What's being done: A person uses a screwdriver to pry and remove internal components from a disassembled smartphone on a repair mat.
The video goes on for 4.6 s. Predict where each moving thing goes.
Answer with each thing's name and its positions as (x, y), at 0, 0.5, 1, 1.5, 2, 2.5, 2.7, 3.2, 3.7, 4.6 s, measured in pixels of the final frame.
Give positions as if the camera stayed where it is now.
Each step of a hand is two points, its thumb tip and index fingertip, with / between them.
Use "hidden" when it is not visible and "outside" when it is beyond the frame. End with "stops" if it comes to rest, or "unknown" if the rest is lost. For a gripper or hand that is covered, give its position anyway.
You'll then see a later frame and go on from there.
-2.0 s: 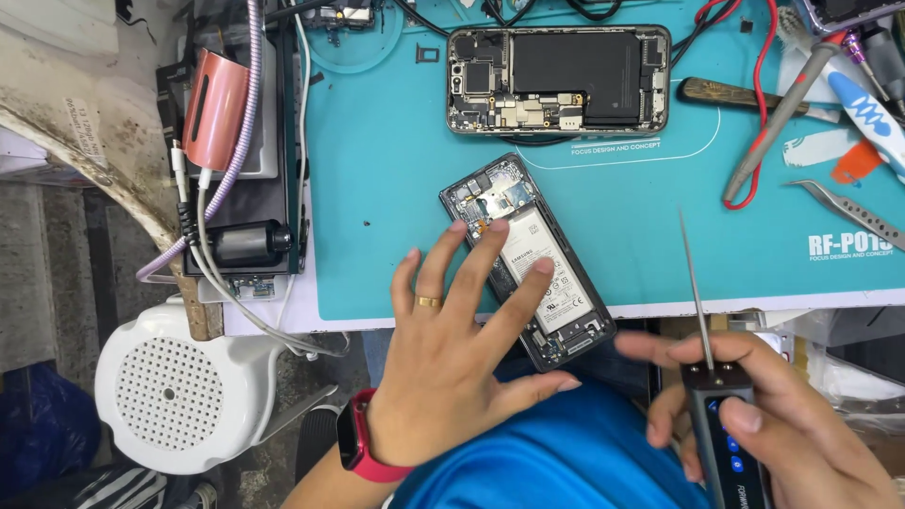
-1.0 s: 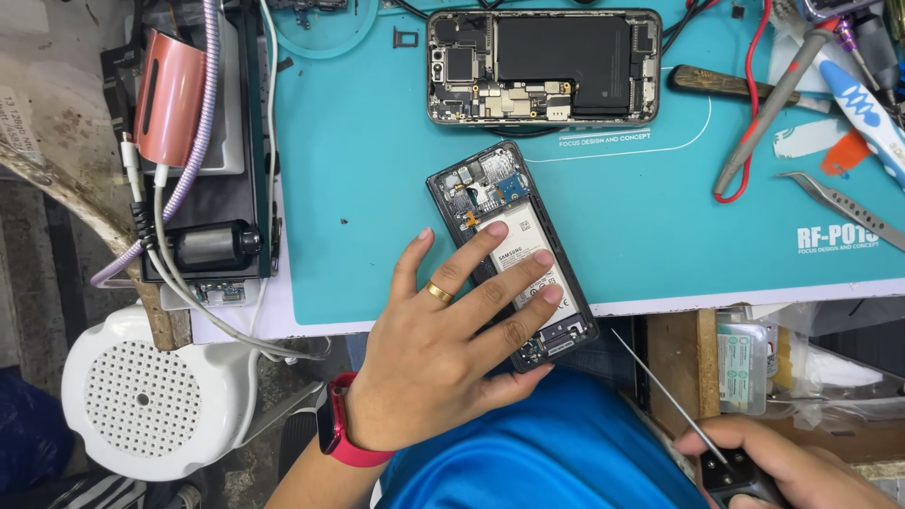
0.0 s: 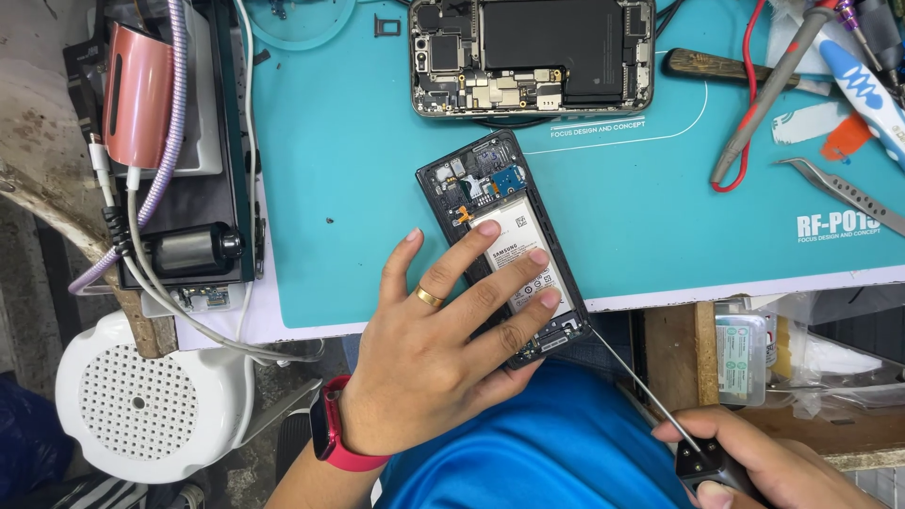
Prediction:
black electric screwdriver with long shaft: (714, 478) (705, 472) (701, 466) (702, 460) (698, 454) (695, 451) (696, 449) (695, 448) (730, 438) (724, 395)
left hand: (540, 346)/(551, 301) (538, 348)/(552, 301) (539, 349)/(553, 301) (539, 348)/(554, 299) (538, 349)/(554, 298) (537, 349)/(551, 298) (539, 349)/(551, 299) (531, 354)/(551, 301) (519, 382)/(519, 317) (509, 365)/(524, 304)
right hand: (683, 469)/(657, 431) (685, 464)/(651, 422) (680, 461)/(648, 414) (679, 459)/(647, 408) (676, 453)/(643, 401) (673, 451)/(642, 399) (673, 449)/(642, 399) (675, 449)/(647, 388) (706, 448)/(677, 373) (709, 413)/(680, 336)

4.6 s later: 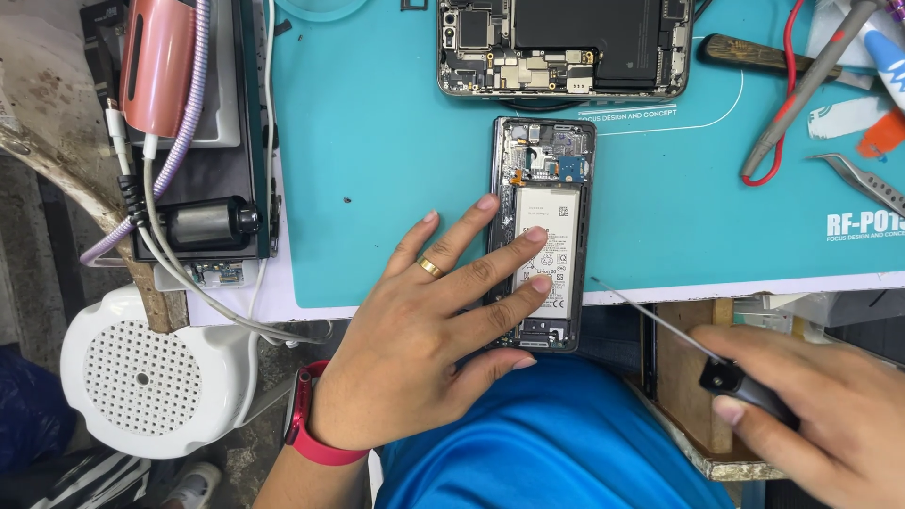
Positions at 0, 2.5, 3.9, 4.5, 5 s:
opened Samsung phone with white battery: (539, 235) (547, 231) (567, 229) stops
black electric screwdriver with long shaft: (745, 392) (692, 489) (687, 460) (675, 459) (670, 461)
left hand: (534, 351)/(552, 290) (550, 367)/(506, 304) (561, 335)/(523, 235) (553, 335)/(533, 232) (546, 336)/(531, 236)
right hand: (728, 409)/(701, 331) (670, 497)/(642, 471) (665, 466)/(639, 421) (659, 465)/(630, 418) (656, 467)/(628, 422)

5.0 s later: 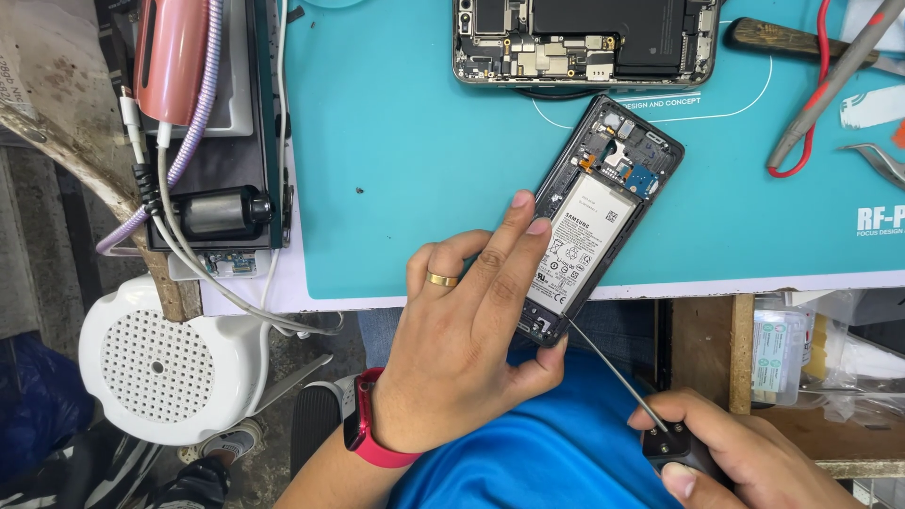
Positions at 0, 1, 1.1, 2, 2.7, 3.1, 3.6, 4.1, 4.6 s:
black electric screwdriver with long shaft: (682, 460) (671, 455) (670, 454) (678, 448) (725, 439) (749, 441) (778, 443) (777, 370) (651, 289)
left hand: (557, 331)/(543, 229) (550, 334)/(545, 231) (550, 335)/(544, 229) (547, 335)/(541, 232) (537, 299)/(565, 303) (586, 279)/(577, 287) (599, 264)/(582, 287) (571, 256)/(572, 280) (559, 264)/(576, 272)
right hand: (667, 465)/(638, 419) (655, 459)/(628, 409) (655, 459)/(627, 410) (662, 450)/(637, 402) (703, 431)/(679, 387) (727, 429)/(704, 389) (756, 427)/(730, 380) (695, 355)/(772, 304) (600, 317)/(656, 124)

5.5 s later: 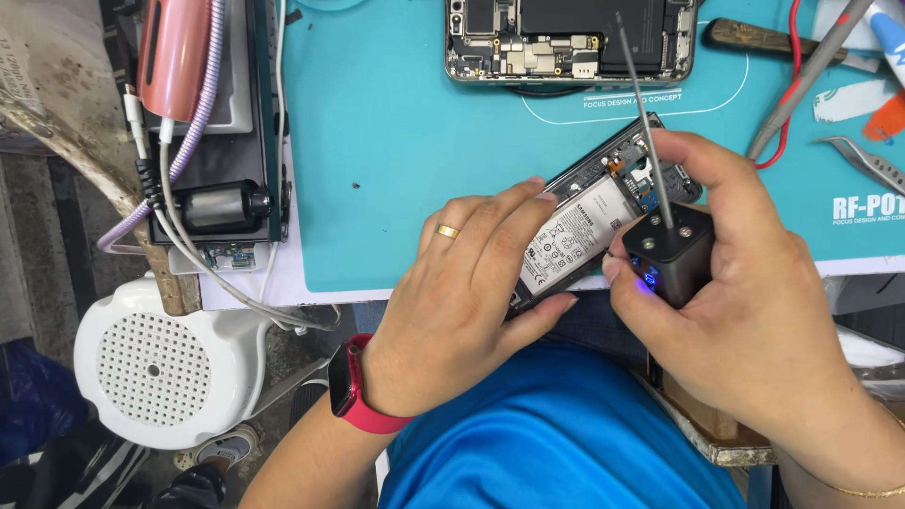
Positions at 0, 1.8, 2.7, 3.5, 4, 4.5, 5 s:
opened Samsung phone with white battery: (583, 221) (576, 220) (585, 220) (585, 220) (613, 210) (613, 204) (614, 202)
black electric screwdriver with long shaft: (673, 260) (862, 386) (696, 413) (672, 454) (648, 460) stops
left hand: (571, 299)/(551, 206) (589, 331)/(568, 262) (374, 402)/(373, 413) (513, 325)/(462, 237) (554, 310)/(502, 227) (563, 309)/(500, 241) (560, 305)/(501, 242)
right hand: (621, 267)/(651, 140) (865, 346)/(835, 331) (642, 427)/(649, 350) (674, 469)/(623, 400) (636, 473)/(597, 420) (635, 463)/(605, 419) (635, 463)/(601, 420)

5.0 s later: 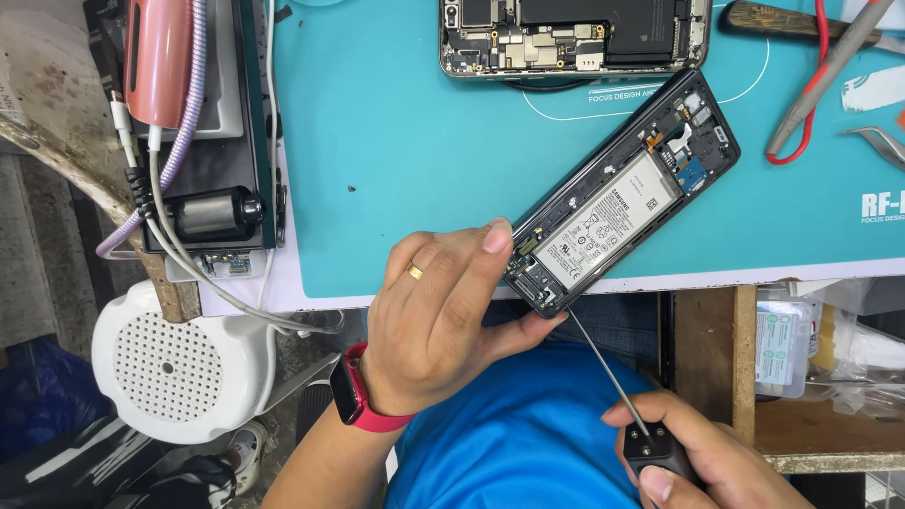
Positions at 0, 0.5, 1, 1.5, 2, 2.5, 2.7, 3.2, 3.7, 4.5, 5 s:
black electric screwdriver with long shaft: (658, 462) (660, 461) (659, 459) (662, 455) (660, 455) (662, 452) (663, 451) (666, 446) (667, 442) (673, 439) (678, 435)
right hand: (644, 464)/(609, 419) (643, 465)/(611, 419) (644, 464)/(610, 417) (645, 456)/(614, 410) (643, 459)/(610, 414) (644, 455)/(614, 410) (646, 453)/(616, 409) (650, 451)/(617, 403) (651, 443)/(617, 401) (657, 436)/(621, 392) (665, 435)/(627, 389)

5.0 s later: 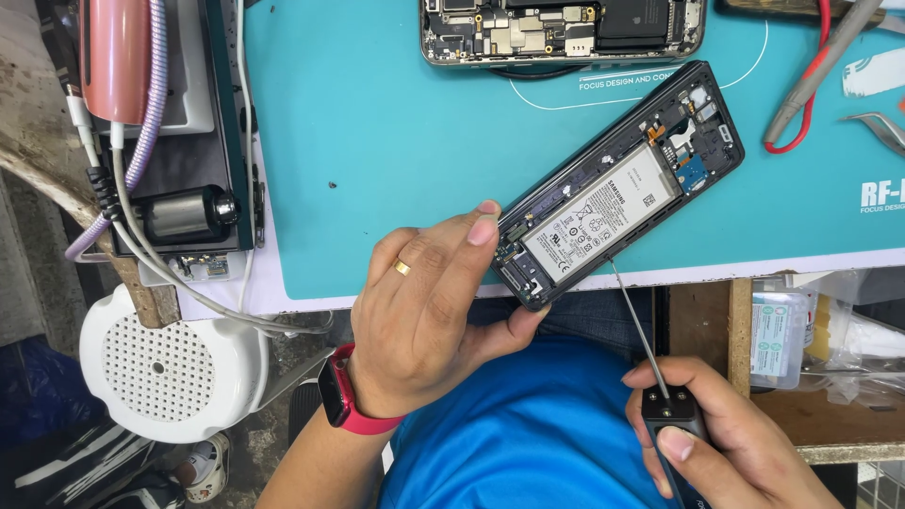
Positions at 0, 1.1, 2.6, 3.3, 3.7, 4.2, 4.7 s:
opened Samsung phone with white battery: (617, 187) (621, 198) (623, 204) (614, 196) stops
black electric screwdriver with long shaft: (676, 430) (737, 436) (680, 465) stops
left hand: (543, 292)/(481, 234) (588, 266)/(613, 266) (559, 280)/(533, 214) (581, 293)/(510, 244) (590, 296)/(514, 254) (588, 292)/(537, 271) (589, 287)/(554, 279)
right hand: (663, 430)/(624, 383) (729, 427)/(691, 373) (686, 454)/(624, 439) (677, 457)/(625, 436) (677, 451)/(623, 433) (682, 462)/(627, 438) (677, 451)/(624, 438)

